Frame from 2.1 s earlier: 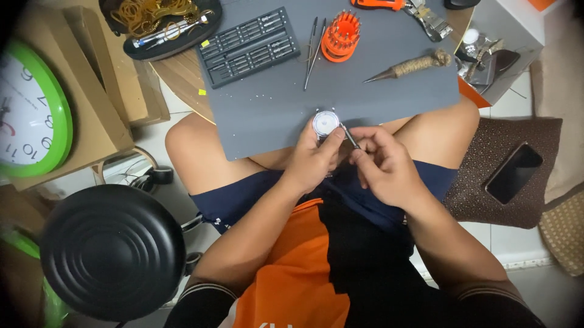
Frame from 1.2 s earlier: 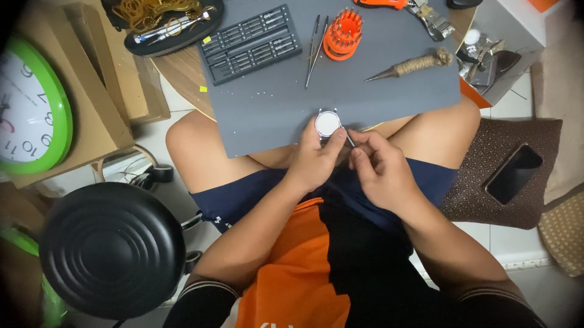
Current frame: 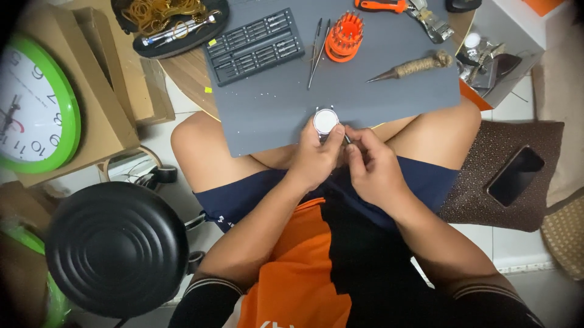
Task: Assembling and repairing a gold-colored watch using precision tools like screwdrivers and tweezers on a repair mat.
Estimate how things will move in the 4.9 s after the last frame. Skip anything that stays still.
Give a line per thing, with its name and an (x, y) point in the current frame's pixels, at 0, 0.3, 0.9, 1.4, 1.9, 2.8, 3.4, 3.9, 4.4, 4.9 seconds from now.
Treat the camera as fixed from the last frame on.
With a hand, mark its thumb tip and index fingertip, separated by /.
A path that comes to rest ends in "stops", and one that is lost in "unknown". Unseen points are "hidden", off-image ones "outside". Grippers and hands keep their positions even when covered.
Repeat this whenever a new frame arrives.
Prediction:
wristwatch with buckle strap: (326, 121) (324, 122) (324, 120) (323, 110) (341, 132) (376, 126) (420, 119) (423, 113) (399, 114) (422, 114)
dark gray precision screwdriver: (349, 141) (347, 141) (347, 138) (476, 90) (410, 138) (422, 144) (470, 145) (463, 138) (439, 146) (461, 144)
left hand: (344, 128)/(340, 128) (342, 126)/(338, 126) (340, 126)/(338, 128) (327, 126)/(334, 115) (346, 148)/(349, 145) (229, 218)/(238, 222) (329, 151)/(345, 123) (338, 183)/(350, 168) (226, 211)/(229, 214) (306, 179)/(304, 180)
right hand: (350, 147)/(340, 133) (349, 147)/(340, 135) (349, 145)/(338, 134) (469, 112)/(499, 81) (375, 138)/(394, 107) (384, 132)/(405, 121) (430, 125)/(460, 114) (436, 112)/(460, 105) (403, 126)/(440, 118) (429, 121)/(466, 118)

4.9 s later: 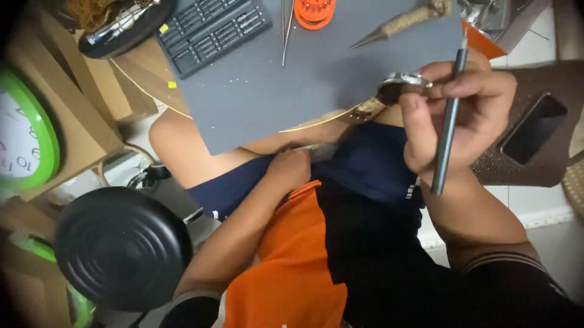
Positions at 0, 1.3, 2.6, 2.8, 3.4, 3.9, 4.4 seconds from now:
wristwatch with buckle strap: (401, 87) (443, 102) (341, 101) (313, 89) (311, 96) stops
dark gray precision screwdriver: (450, 118) (491, 135) (389, 125) (440, 104) (395, 107) (336, 88) (333, 95)
left hand: (303, 163)/(302, 164) (320, 134)/(326, 110) (333, 130)/(332, 82) (313, 110)/(306, 68) (315, 110)/(302, 57) (321, 114)/(298, 56) (311, 111)/(295, 61)
right hand: (412, 94)/(454, 87) (454, 112)/(499, 106) (349, 106)/(375, 93) (415, 60)/(393, 57) (401, 77)/(374, 73) (346, 96)/(338, 83) (338, 97)/(346, 93)

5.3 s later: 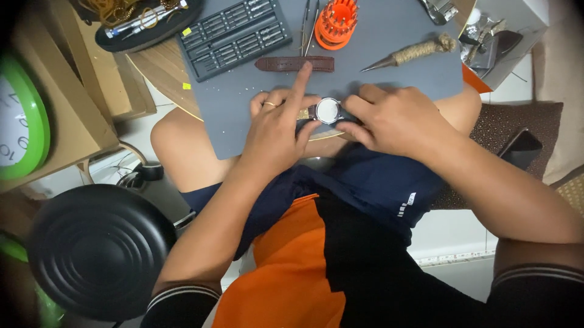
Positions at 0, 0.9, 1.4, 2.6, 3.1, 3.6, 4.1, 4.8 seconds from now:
wristwatch with buckle strap: (327, 110) (327, 109) (330, 105) (326, 117) (321, 117) (318, 113) (319, 115) (314, 117)
dark gray precision screwdriver: (345, 118) (410, 84) (379, 106) (353, 128) (360, 114) (366, 126) (358, 129) (369, 122)
left hand: (319, 122)/(307, 66) (315, 124)/(309, 64) (316, 123)/(323, 74) (244, 222)/(255, 223) (345, 125)/(312, 95) (334, 128)/(307, 90) (334, 128)/(306, 94) (326, 129)/(307, 81)
right hand: (342, 122)/(359, 109) (344, 117)/(355, 122) (379, 114)/(378, 106) (343, 148)/(346, 105) (362, 131)/(361, 128) (369, 136)/(365, 119) (366, 141)/(355, 124) (373, 131)/(364, 116)

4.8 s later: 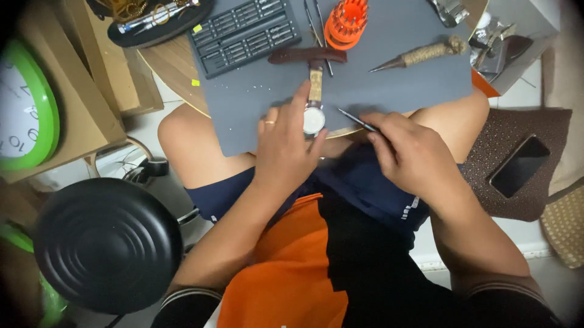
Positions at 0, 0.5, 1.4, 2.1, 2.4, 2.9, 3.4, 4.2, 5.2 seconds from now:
wristwatch with buckle strap: (313, 119) (300, 112) (311, 111) (303, 108) (304, 107) (305, 108) (303, 109) (305, 108) (306, 102)
dark gray precision screwdriver: (367, 126) (349, 135) (347, 121) (342, 141) (327, 133) (324, 130) (323, 125) (316, 126) (331, 119)
left hand: (324, 132)/(307, 84) (316, 143)/(315, 77) (330, 140)/(307, 89) (297, 155)/(300, 161) (280, 150)/(265, 136) (311, 126)/(292, 119) (307, 163)/(284, 175) (320, 155)/(307, 149) (296, 119)/(291, 98)
right hand: (371, 135)/(362, 120) (355, 142)/(346, 129) (359, 137)/(350, 118) (348, 153)/(342, 143) (341, 151)/(333, 132) (343, 148)/(333, 130) (342, 145)/(331, 124) (339, 143)/(330, 127) (357, 137)/(343, 118)

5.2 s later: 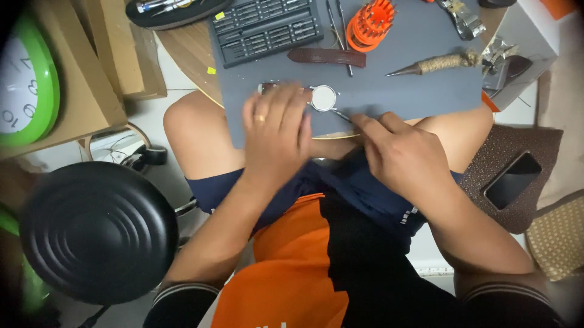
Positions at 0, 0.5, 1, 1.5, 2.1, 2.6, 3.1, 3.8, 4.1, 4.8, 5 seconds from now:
dark gray precision screwdriver: (345, 117) (333, 113) (328, 113) (349, 107) (343, 111) stops
left hand: (311, 114)/(308, 92) (327, 121)/(294, 78) (331, 124)/(292, 74) (337, 122)/(299, 73) (323, 111)/(314, 80) (329, 123)/(318, 87) (334, 115)/(321, 61) (329, 118)/(337, 57) (328, 116)/(336, 60) stops
right hand: (369, 136)/(357, 117) (355, 132)/(343, 114) (352, 133)/(344, 114) (368, 126)/(360, 101) (366, 127)/(354, 113) (372, 131)/(355, 108) (370, 132)/(355, 110) (370, 131)/(355, 108) (374, 128)/(357, 105) (370, 133)/(355, 110) (370, 132)/(354, 111)

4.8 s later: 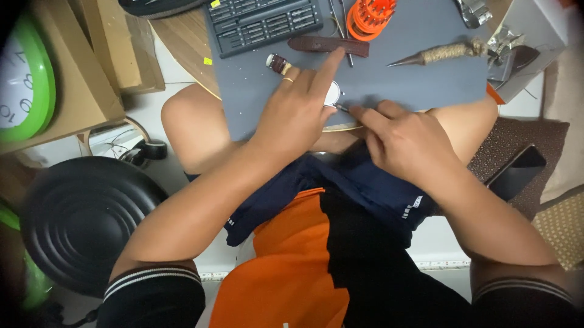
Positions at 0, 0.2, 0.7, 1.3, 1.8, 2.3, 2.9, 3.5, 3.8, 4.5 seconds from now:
right hand: (373, 128)/(357, 105) (373, 127)/(357, 106) (370, 124)/(357, 106) (376, 122)/(358, 105) (371, 126)/(354, 109) (374, 124)/(354, 102) (369, 118)/(346, 98) (379, 125)/(355, 96) stops

